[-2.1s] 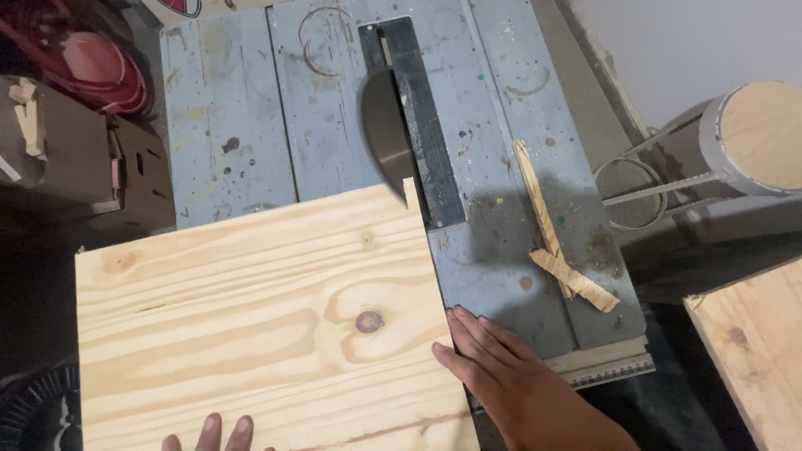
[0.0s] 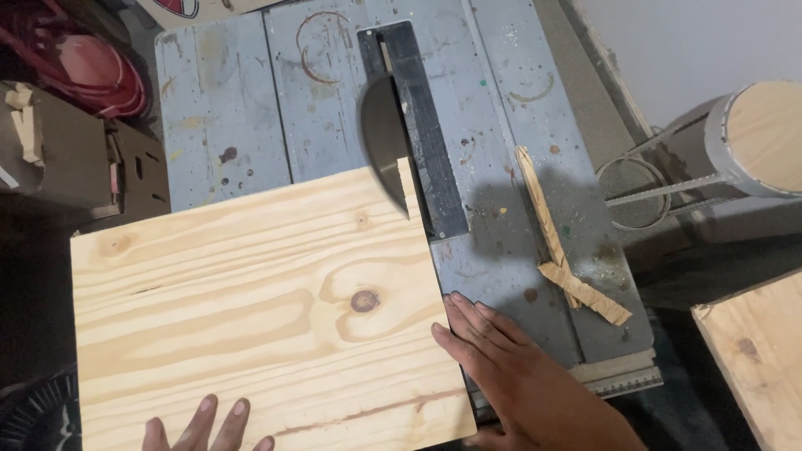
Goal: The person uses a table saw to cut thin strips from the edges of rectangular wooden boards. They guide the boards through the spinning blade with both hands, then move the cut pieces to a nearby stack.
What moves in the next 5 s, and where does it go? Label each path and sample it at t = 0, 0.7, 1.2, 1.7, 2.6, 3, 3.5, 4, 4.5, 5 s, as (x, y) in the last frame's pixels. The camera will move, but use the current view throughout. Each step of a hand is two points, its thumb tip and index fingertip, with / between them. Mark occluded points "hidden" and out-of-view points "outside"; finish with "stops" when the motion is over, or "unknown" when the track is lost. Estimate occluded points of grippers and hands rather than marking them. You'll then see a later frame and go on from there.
wide pine board with knot: (257, 326) (257, 316) (255, 311) (255, 303) (252, 287) (253, 279) (252, 267) (251, 259) (248, 247) (246, 239)
right hand: (454, 447)/(432, 330) (446, 435)/(431, 321) (452, 425)/(431, 318) (445, 410)/(433, 317) (444, 391)/(430, 304) (443, 383)/(432, 304) (446, 372)/(434, 303) (452, 365)/(434, 304) (451, 349)/(431, 308) (446, 348)/(429, 307)

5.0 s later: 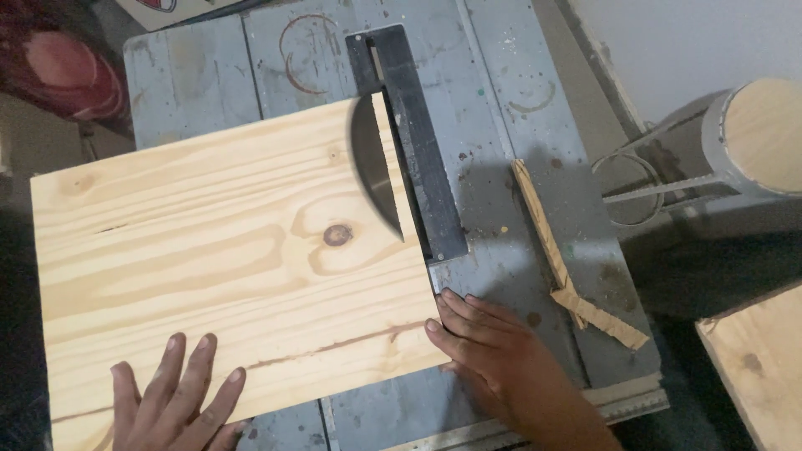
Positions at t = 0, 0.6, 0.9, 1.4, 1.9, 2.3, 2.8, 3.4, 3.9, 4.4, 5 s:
wide pine board with knot: (229, 259) (227, 252) (229, 249) (227, 242) (224, 230) (224, 224) (223, 217) (220, 208) (220, 205) (218, 202) (218, 195)
left hand: (243, 426)/(240, 370) (305, 403)/(303, 353) (313, 394)/(307, 347) (304, 381)/(304, 336) (300, 369)/(300, 326) (299, 364)/(298, 320) (295, 356)/(297, 313) (293, 347)/(295, 305) (293, 346)/(293, 302) (294, 339)/(293, 295) (294, 334)/(292, 289)
right hand: (445, 369)/(427, 327) (443, 358)/(430, 325) (441, 360)/(427, 321) (444, 351)/(427, 321) (440, 343)/(432, 325) (438, 336)/(431, 323) (435, 327)/(427, 316) (427, 324)/(422, 307) (365, 342)/(344, 317) (353, 329)/(343, 318) (351, 318)/(343, 312)

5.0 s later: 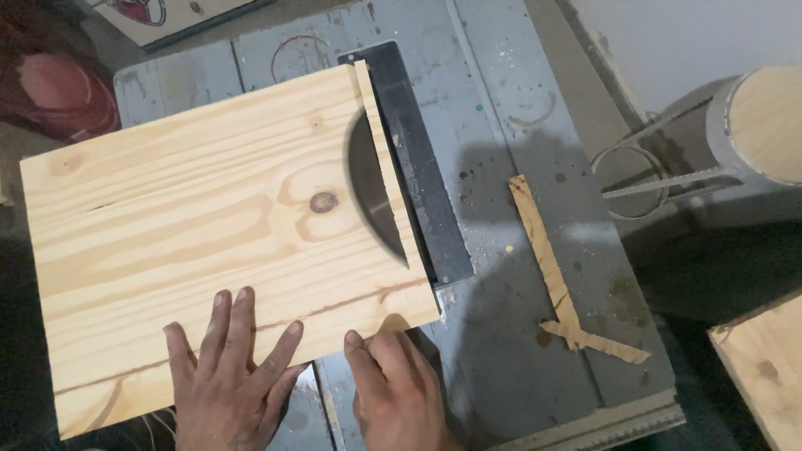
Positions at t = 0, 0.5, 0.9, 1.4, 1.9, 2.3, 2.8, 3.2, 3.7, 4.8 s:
wide pine board with knot: (219, 233) (217, 229) (216, 227) (218, 222) (217, 216) (219, 214) (218, 208) (219, 205) (220, 201) (220, 194)
left hand: (302, 365)/(298, 322) (301, 359)/(297, 318) (298, 356)/(295, 314) (301, 352)/(298, 309) (297, 347)/(296, 304) (299, 345)/(297, 302) (295, 339)/(296, 296) (295, 336)/(297, 293) (297, 333)/(299, 290) (295, 325)/(297, 283)
right hand: (359, 349)/(350, 344) (365, 351)/(349, 336) (367, 350)/(349, 333) (361, 343)/(349, 329) (362, 339)/(346, 317) (358, 333)/(347, 318) (363, 338)/(345, 312) (356, 327)/(348, 307) (361, 331)/(347, 301) (345, 324)/(340, 298)

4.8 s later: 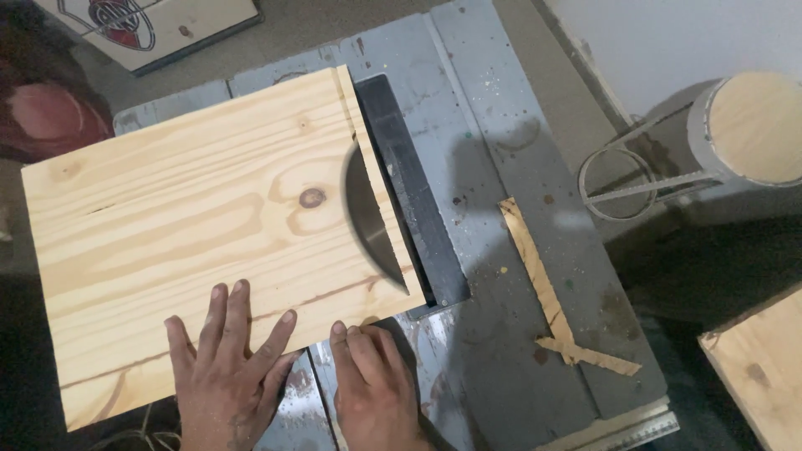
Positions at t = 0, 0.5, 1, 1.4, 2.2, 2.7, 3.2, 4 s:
wide pine board with knot: (213, 231) (212, 226) (212, 223) (211, 223) (160, 225) (138, 222) (163, 199) (164, 201)
thin pine strip: hidden hidden (381, 170) (381, 170) (381, 170) (381, 170) (381, 170) (504, 169)
left hand: (292, 353)/(292, 312) (293, 351)/(293, 308) (292, 344)/(292, 302) (291, 339)/(291, 298) (267, 331)/(265, 291) (244, 321)/(226, 280) (230, 306)/(211, 270) (235, 308)/(212, 268)
right hand: (342, 350)/(335, 325) (343, 348)/(336, 324) (341, 346)/(334, 318) (343, 349)/(333, 314) outside (547, 187)/(537, 184) (384, 34)/(331, 27) (488, 63)/(457, 52)

